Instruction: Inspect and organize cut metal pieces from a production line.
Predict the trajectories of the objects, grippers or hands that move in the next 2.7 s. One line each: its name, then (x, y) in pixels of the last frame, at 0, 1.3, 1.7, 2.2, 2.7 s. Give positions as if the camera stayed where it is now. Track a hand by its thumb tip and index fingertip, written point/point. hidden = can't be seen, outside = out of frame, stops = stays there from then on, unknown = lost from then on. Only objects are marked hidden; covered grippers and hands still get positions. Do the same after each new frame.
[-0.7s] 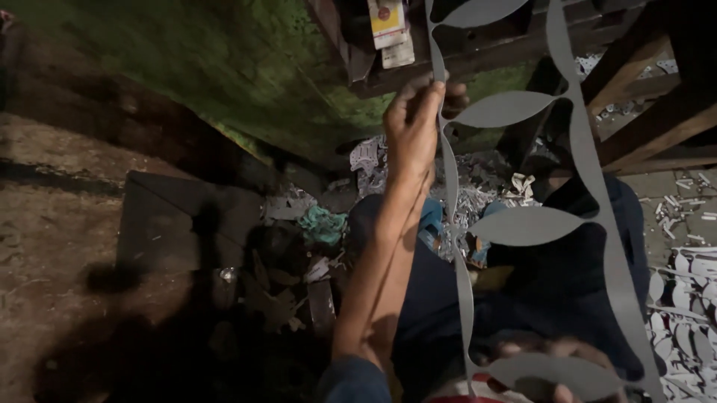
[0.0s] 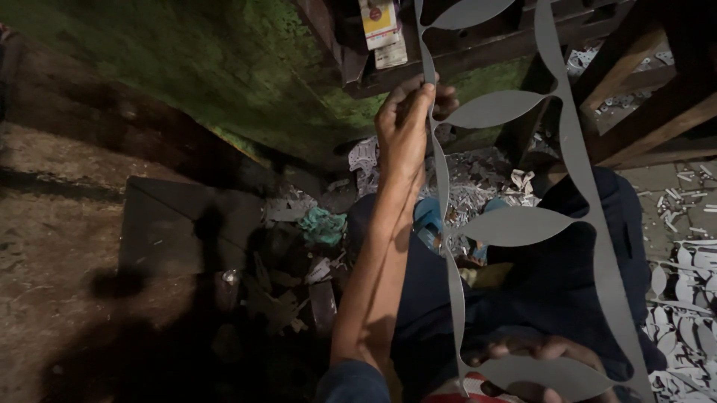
left hand: (428, 90)/(435, 78) (425, 90)/(432, 81) (425, 91)/(432, 81) (417, 83)/(428, 82) (424, 56)/(434, 44)
right hand: (556, 379)/(532, 356) (548, 380)/(536, 346) (545, 379)/(533, 346) (541, 370)/(528, 345) (536, 351)/(533, 325)

